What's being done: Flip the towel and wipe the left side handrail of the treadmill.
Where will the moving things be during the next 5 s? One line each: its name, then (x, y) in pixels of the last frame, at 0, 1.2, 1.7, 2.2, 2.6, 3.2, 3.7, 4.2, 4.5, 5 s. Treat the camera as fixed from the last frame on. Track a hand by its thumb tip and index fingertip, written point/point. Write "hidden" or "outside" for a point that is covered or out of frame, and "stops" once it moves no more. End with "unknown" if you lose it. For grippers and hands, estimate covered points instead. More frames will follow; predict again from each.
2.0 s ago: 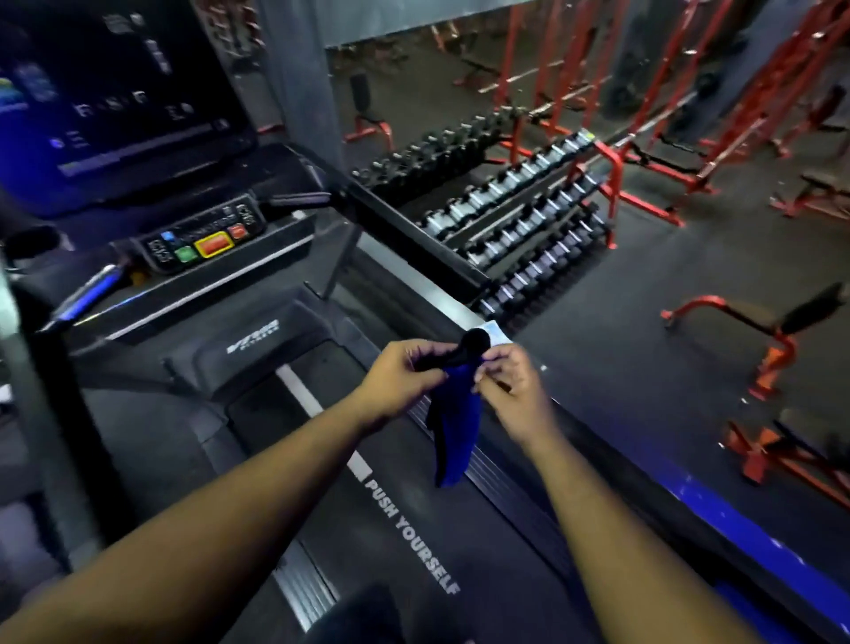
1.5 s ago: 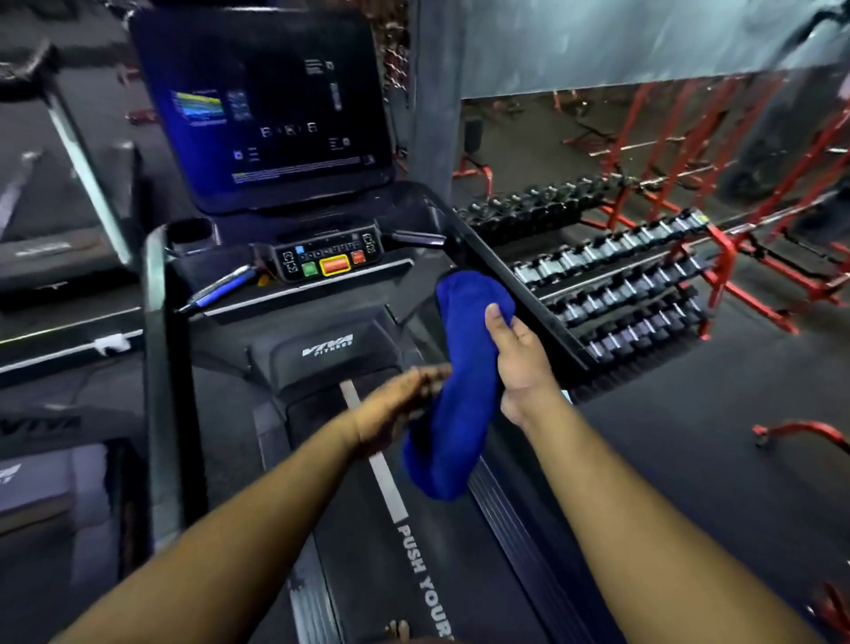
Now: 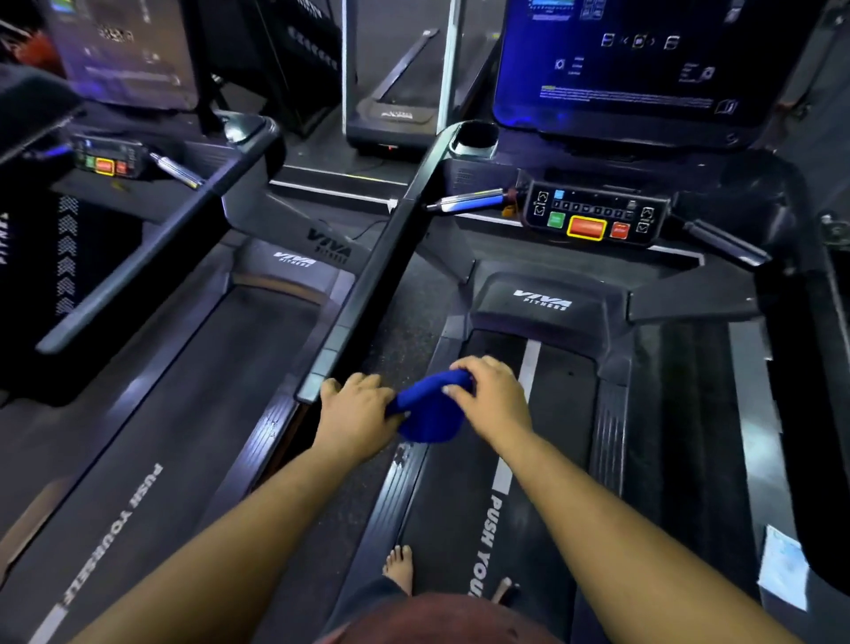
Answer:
blue and black towel: (432, 405) (385, 280) (408, 256) (403, 230) (409, 238) (404, 241) (391, 295) (338, 374) (379, 365) (539, 374)
left hand: (406, 414)/(388, 406) (355, 270)/(358, 263) (387, 252)/(378, 242) (387, 251)/(367, 233) (387, 253)/(373, 240) (381, 251)/(368, 240) (353, 298)/(347, 285) (325, 394)/(303, 362) (378, 397)/(380, 377) (531, 320)/(543, 321)
right hand: (447, 386)/(453, 367) (380, 265)/(397, 269) (405, 246)/(400, 258) (387, 218)/(414, 226) (401, 230)/(402, 243) (404, 229)/(404, 245) (387, 292)/(384, 300) (326, 375)/(343, 378) (383, 349)/(396, 362) (563, 330)/(575, 324)

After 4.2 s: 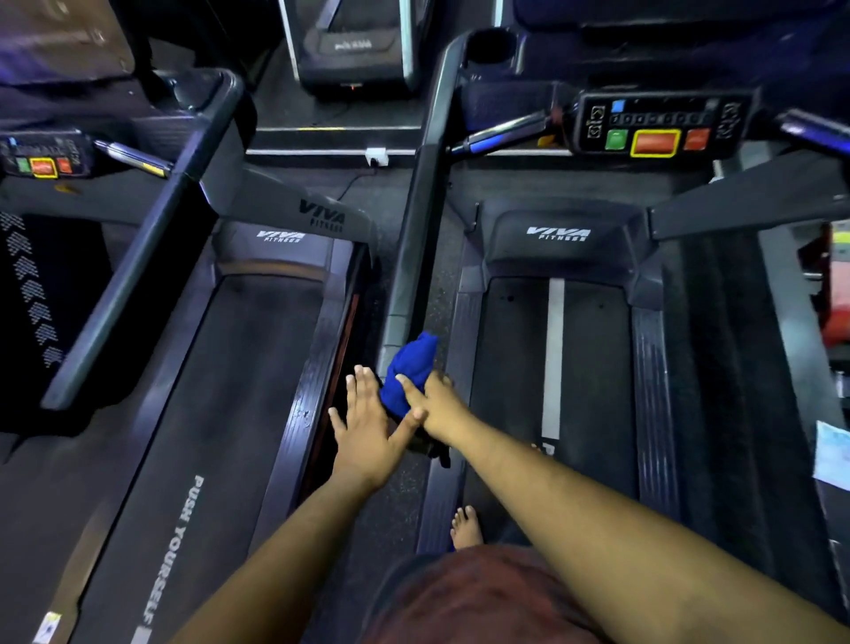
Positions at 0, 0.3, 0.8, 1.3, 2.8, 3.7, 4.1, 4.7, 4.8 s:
blue and black towel: (409, 372) (474, 361) (685, 341) (798, 255) (828, 127) (827, 112) (834, 119) (829, 127) (843, 130)
left hand: (418, 407)/(367, 368) (492, 404)/(476, 374) (669, 277)/(676, 274) (777, 203)/(765, 192) (785, 78)/(777, 83) (792, 74)/(782, 76) (785, 71)/(783, 70) (828, 108)/(811, 104) (829, 111)/(830, 103)
right hand: (400, 378)/(413, 374) (478, 342)/(484, 351) (716, 283)/(718, 271) (824, 223)/outside (809, 113)/(812, 130) (789, 111)/(806, 112) (822, 97)/outside (844, 131)/outside (839, 134)/(849, 146)

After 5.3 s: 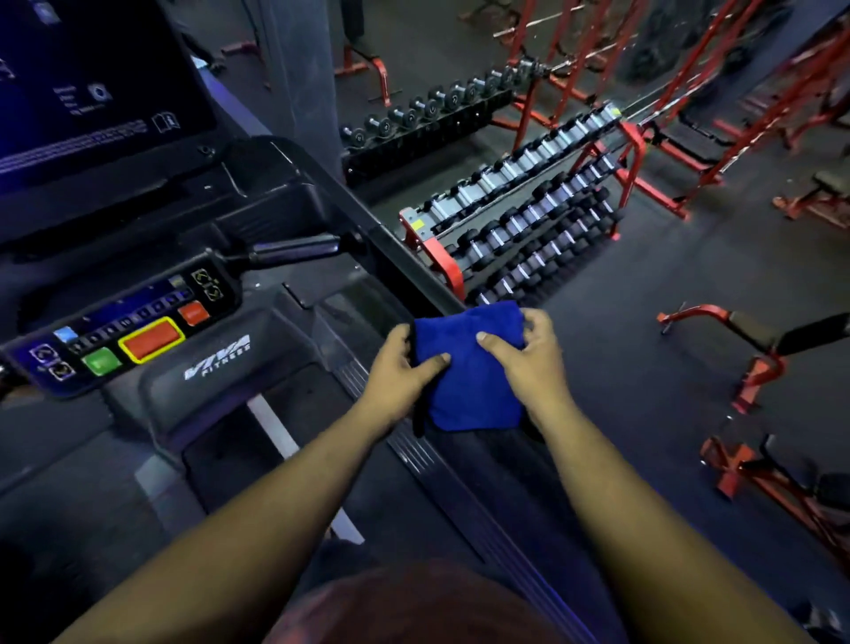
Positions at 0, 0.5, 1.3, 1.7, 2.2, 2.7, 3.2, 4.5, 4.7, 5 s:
blue and black towel: (467, 368) (518, 375) (457, 312) (404, 264) (393, 264) (388, 257) (417, 288) (397, 277) (422, 302) (455, 335)
left hand: (455, 364)/(438, 339) (476, 406)/(457, 361) (364, 299)/(367, 246) (321, 271)/(339, 227) (324, 273)/(336, 229) (328, 280)/(335, 229) (330, 285)/(338, 229) (363, 296)/(367, 246) (374, 307)/(374, 250) (398, 340)/(411, 288)
right hand: (491, 337)/(517, 318) (505, 405)/(515, 353) (447, 352)/(436, 308) (405, 301)/(386, 266) (395, 307)/(381, 284) (400, 293)/(380, 256) (412, 326)/(397, 305) (406, 315)/(385, 280) (444, 346)/(422, 308) (464, 373)/(447, 344)

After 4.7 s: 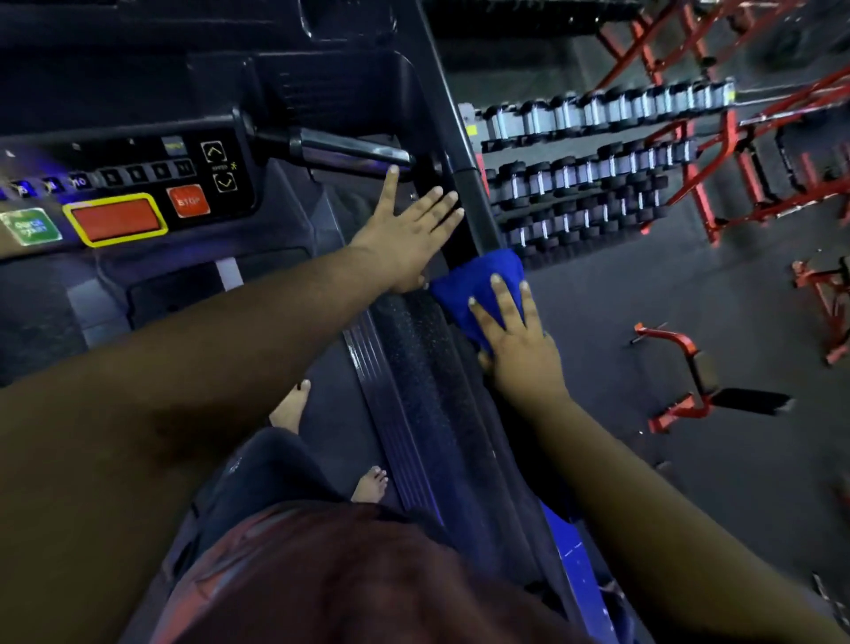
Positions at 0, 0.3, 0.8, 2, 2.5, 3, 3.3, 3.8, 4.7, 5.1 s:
blue and black towel: (481, 295) (501, 349) (540, 433) (574, 505) (555, 442) (566, 444) (568, 432) (605, 492) (546, 431) (566, 435)
left hand: (422, 276)/(455, 204) (436, 330)/(479, 277) (478, 400)/(513, 345) (553, 480)/(526, 434) (553, 462)/(518, 417) (575, 440)/(546, 409) (579, 443)/(537, 412) (633, 496)/(624, 475) (602, 462)/(559, 432) (612, 465)/(555, 434)
right hand: (483, 356)/(478, 303) (491, 396)/(485, 354) (527, 455)/(536, 400) (553, 533)/(558, 484) (554, 447)/(557, 403) (563, 460)/(557, 413) (587, 407)/(582, 345) (615, 476)/(591, 436) (567, 423)/(543, 382) (582, 438)/(564, 387)

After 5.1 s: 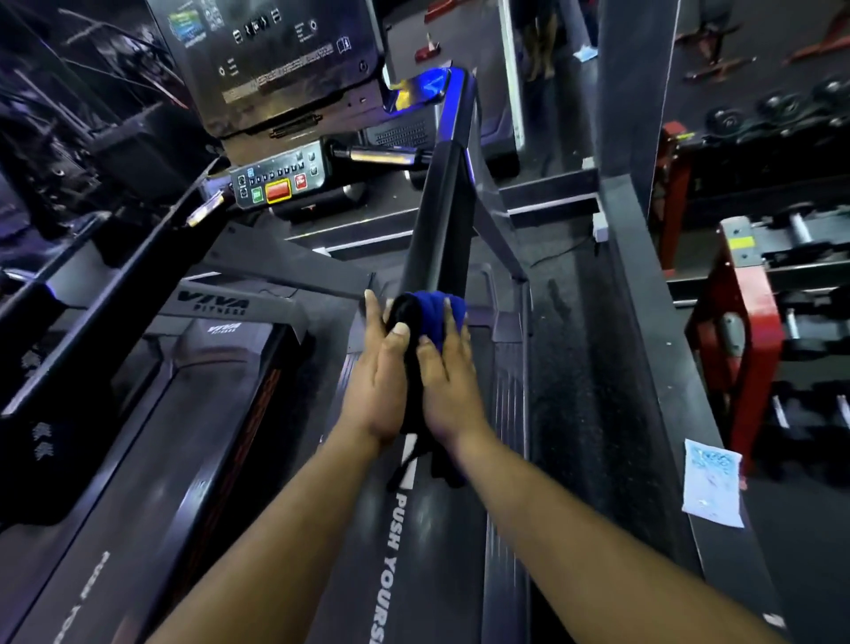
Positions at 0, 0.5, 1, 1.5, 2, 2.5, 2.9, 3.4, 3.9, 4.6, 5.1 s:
blue and black towel: (428, 339) (419, 305) (432, 224) (434, 179) (451, 193) (436, 167) (420, 179) (451, 182) (439, 181) (459, 207) (422, 220)
left hand: (402, 327)/(371, 290) (404, 316)/(374, 283) (436, 223)/(409, 213) (451, 218)/(417, 204) (453, 223)/(420, 204) (456, 220)/(418, 204) (457, 217)/(409, 194) (455, 219)/(418, 198) (456, 213)/(406, 191) (436, 289)/(389, 261) (426, 285)/(369, 249)
right hand: (421, 325)/(441, 283) (416, 299)/(434, 257) (426, 212)/(436, 182) (435, 177)/(437, 155) (458, 184)/(467, 171) (436, 165)/(438, 138) (424, 181)/(414, 171) (455, 170)/(467, 161) (436, 177)/(444, 147) (458, 215)/(466, 211) (415, 216)/(416, 197)

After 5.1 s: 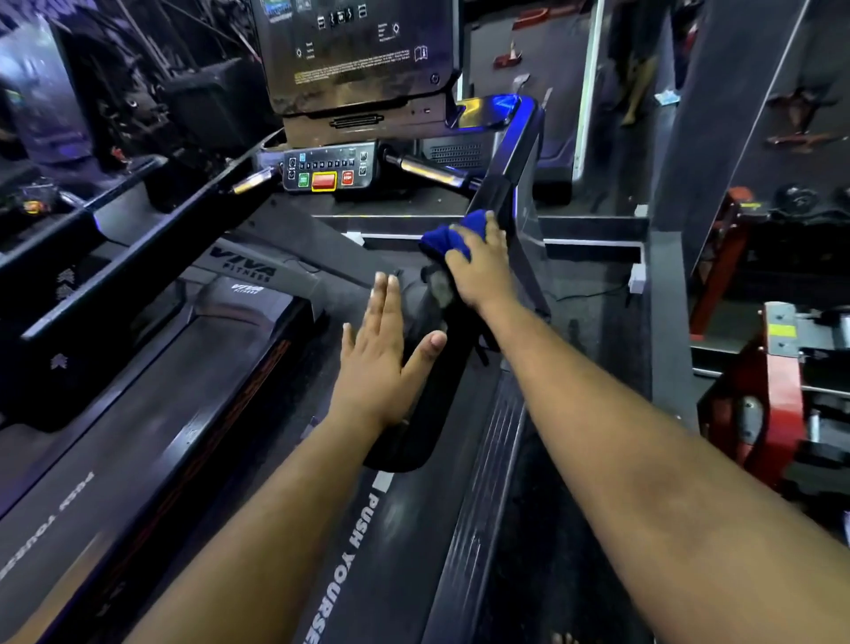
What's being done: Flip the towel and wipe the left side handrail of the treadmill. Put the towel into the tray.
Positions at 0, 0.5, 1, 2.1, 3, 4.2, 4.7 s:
blue and black towel: (453, 252) (405, 353) (283, 618) outside hidden hidden hidden
left hand: (436, 333)/(391, 278) (364, 452)/(336, 381) (278, 606)/(267, 598) outside unknown
right hand: (447, 248)/(453, 227) (389, 365)/(398, 329) outside/(271, 569) outside unknown

